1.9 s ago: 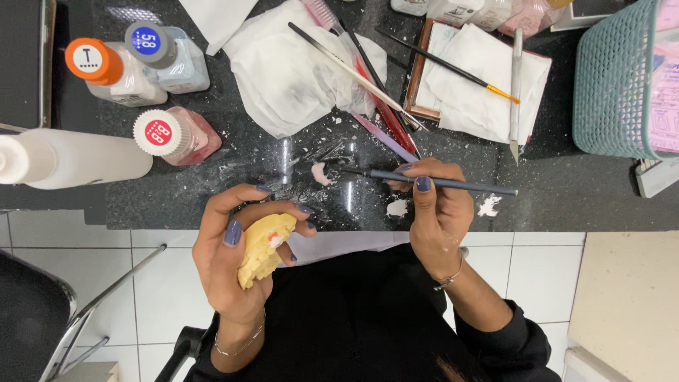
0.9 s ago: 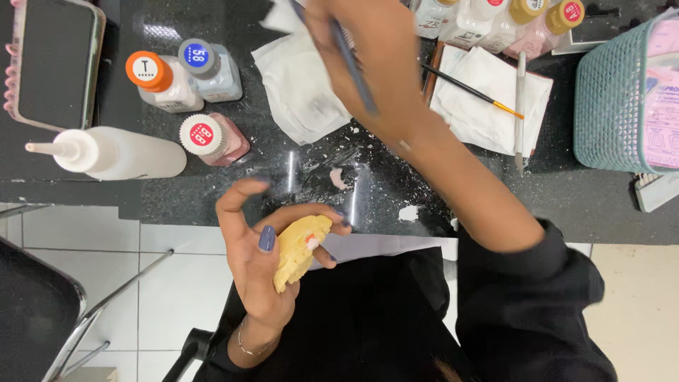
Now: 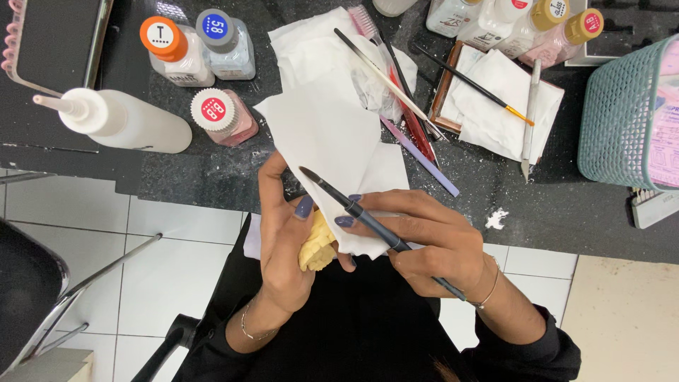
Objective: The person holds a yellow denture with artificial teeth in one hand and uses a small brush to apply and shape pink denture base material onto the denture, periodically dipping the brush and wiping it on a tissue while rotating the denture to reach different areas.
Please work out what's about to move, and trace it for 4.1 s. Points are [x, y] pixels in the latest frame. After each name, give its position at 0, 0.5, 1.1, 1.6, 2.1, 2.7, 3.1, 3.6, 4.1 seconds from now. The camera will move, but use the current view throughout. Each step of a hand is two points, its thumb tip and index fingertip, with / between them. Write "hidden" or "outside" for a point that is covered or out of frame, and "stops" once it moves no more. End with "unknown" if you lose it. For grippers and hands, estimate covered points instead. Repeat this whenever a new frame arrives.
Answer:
yellow denture model: [316, 244] [320, 223] [322, 244] [275, 240] [274, 241] [312, 263] [332, 284] [337, 293] [342, 298]
gray-handled brush: [382, 231] [424, 143] [503, 78] [446, 190] [436, 187] [463, 259] [473, 303] [494, 332] [497, 332]
smooth white tissue sheet: [333, 154] [341, 123] [287, 23] [275, 30] stops
left hand: [304, 205]/[295, 146] [294, 191]/[317, 147] [299, 223]/[314, 180] [247, 220]/[259, 188] [245, 220]/[256, 191] [287, 255]/[284, 216] [318, 281]/[312, 242] [317, 284]/[319, 242] [325, 286]/[329, 246]
right hand: [384, 241]/[402, 254] [412, 161]/[431, 177] [458, 51]/[469, 27] [429, 182]/[417, 179] [411, 177]/[402, 174] [480, 259]/[452, 255] [471, 306]/[456, 290] [479, 331]/[469, 310] [472, 332]/[466, 315]

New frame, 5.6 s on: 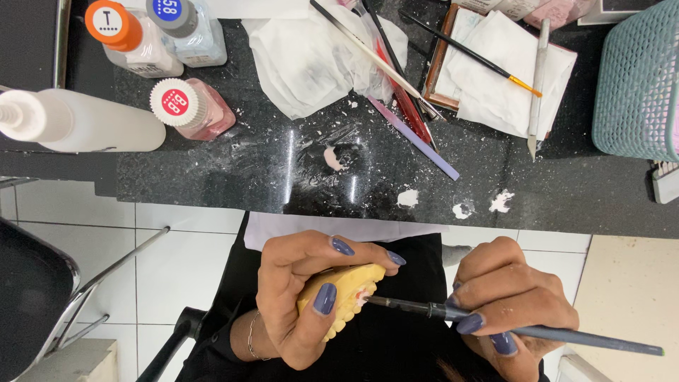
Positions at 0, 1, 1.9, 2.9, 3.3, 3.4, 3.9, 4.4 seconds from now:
gray-handled brush: [511, 326] [514, 327] [516, 342] stops
left hand: [327, 284]/[331, 241] [323, 281]/[332, 240] [334, 296]/[340, 251] [330, 283]/[339, 240] stops

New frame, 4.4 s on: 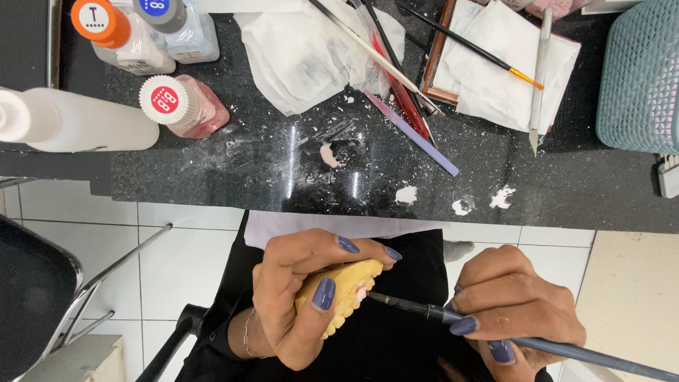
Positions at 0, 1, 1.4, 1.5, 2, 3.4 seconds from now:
yellow denture model: [341, 292] [343, 293] [344, 291] [344, 291] [342, 258] [351, 270]
gray-handled brush: [518, 335] [516, 343] [516, 343] [522, 342] [422, 267] [447, 321]
left hand: [325, 279]/[334, 241] [326, 281]/[337, 242] [329, 279]/[340, 240] [329, 278]/[342, 237] [313, 206]/[339, 171] [375, 221]/[383, 258]
right hand: [493, 332]/[479, 317] [484, 340]/[478, 326] [488, 346]/[481, 330] [518, 347]/[500, 326] [368, 282]/[415, 270] [459, 343]/[429, 319]

